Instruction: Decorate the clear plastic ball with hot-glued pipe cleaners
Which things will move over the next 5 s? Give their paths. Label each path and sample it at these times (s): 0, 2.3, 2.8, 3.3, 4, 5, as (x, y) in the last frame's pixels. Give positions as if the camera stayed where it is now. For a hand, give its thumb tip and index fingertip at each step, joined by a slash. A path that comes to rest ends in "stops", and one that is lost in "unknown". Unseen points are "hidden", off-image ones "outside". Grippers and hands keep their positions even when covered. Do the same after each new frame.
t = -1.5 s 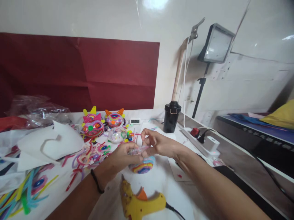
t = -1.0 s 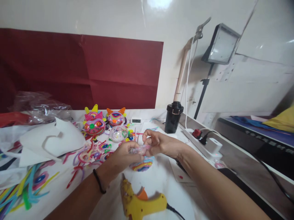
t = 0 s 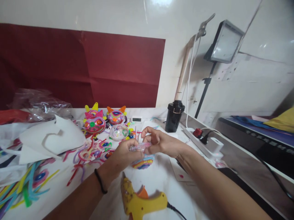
plastic ball wrapped in colorful pipe cleaners: (142, 157) hidden (113, 148) stops
yellow hot glue gun: (138, 203) (123, 202) (132, 174) (136, 166) (135, 162) (139, 159)
right hand: (147, 156)/(143, 139) (141, 213)/(123, 192) (131, 189)/(131, 175) (140, 185)/(135, 170) (140, 180)/(135, 169) (147, 170)/(137, 170)

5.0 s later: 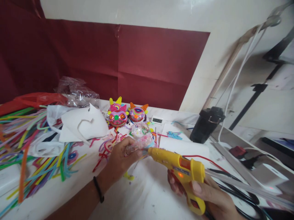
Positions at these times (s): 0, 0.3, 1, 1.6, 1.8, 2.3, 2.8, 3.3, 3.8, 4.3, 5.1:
plastic ball wrapped in colorful pipe cleaners: (142, 146) (142, 146) (142, 146) (141, 146) (141, 146) (141, 147) (140, 147) (135, 146) (140, 151) (140, 157) (141, 158)
yellow hot glue gun: (180, 168) (180, 168) (178, 168) (176, 169) (175, 170) (171, 173) (174, 179) (156, 197) (159, 206) stops
left hand: (144, 150)/(137, 152) (144, 150)/(136, 153) (144, 151)/(136, 153) (143, 150)/(134, 152) (141, 150)/(134, 152) (141, 150)/(133, 152) (140, 149)/(131, 152) (134, 143)/(126, 146) (140, 150)/(133, 152) (143, 155)/(137, 156) (141, 156)/(135, 157)
right hand: (192, 186)/(172, 179) (191, 184)/(171, 179) (189, 186)/(172, 177) (187, 189)/(174, 176) (187, 190)/(173, 175) (182, 197)/(173, 179) (183, 201)/(174, 181) (176, 212)/(167, 198) (160, 167)/(152, 157) (152, 159)/(143, 155) (150, 158)/(148, 162)

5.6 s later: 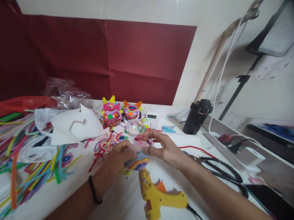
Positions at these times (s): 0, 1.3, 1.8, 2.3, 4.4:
plastic ball wrapped in colorful pipe cleaners: (137, 156) hidden (99, 123) (98, 123) (135, 158)
pink pipe cleaner: hidden hidden hidden (122, 128) (135, 138)
right hand: (145, 149)/(143, 138) (148, 141)/(152, 146) (133, 150)/(126, 151) (121, 137)/(122, 136) (137, 135)/(136, 138)

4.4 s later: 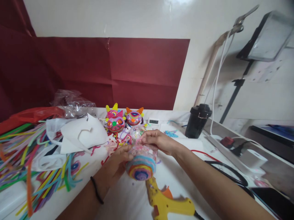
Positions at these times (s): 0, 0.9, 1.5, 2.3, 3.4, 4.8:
plastic ball wrapped in colorful pipe cleaners: (141, 163) (139, 164) (148, 177) (143, 166) (149, 205) (146, 171)
pink pipe cleaner: (140, 144) (150, 148) (155, 153) (148, 151) hidden hidden
red pipe cleaner: hidden hidden hidden hidden (104, 163) (159, 150)
left hand: (134, 156)/(135, 154) (133, 159)/(134, 155) (143, 175)/(140, 169) (139, 162)/(134, 161) outside/(146, 209) (141, 166)/(141, 160)
right hand: (142, 141)/(141, 143) (161, 146)/(161, 150) (167, 147)/(167, 151) (156, 151)/(156, 153) (119, 149)/(116, 153) (177, 155)/(180, 159)

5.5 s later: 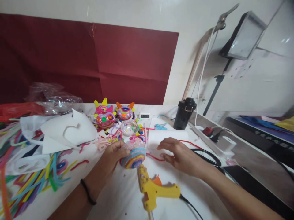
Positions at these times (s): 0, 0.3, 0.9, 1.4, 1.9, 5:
plastic ball wrapped in colorful pipe cleaners: (133, 154) (133, 152) (133, 147) (135, 144) (136, 143) (135, 146)
yellow hot glue gun: (152, 189) (148, 190) (148, 188) (153, 192) (159, 172) (137, 170)
left hand: (132, 151)/(125, 154) (133, 149)/(128, 150) (130, 141)/(130, 143) (132, 145)/(128, 146) (133, 145)/(130, 148) (131, 153)/(126, 156)
right hand: (164, 156)/(156, 154) (162, 188)/(157, 189) (160, 202)/(148, 183) (168, 210)/(163, 197) (165, 193)/(157, 179) (160, 185)/(154, 184)

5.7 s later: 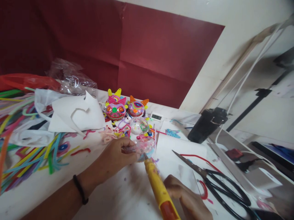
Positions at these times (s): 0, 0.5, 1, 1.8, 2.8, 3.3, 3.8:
right hand: (179, 215)/(165, 206) (175, 209)/(165, 206) (178, 213)/(168, 201) (174, 211)/(168, 207) outside/(168, 211) (169, 207)/(169, 211) (173, 206)/(171, 208)

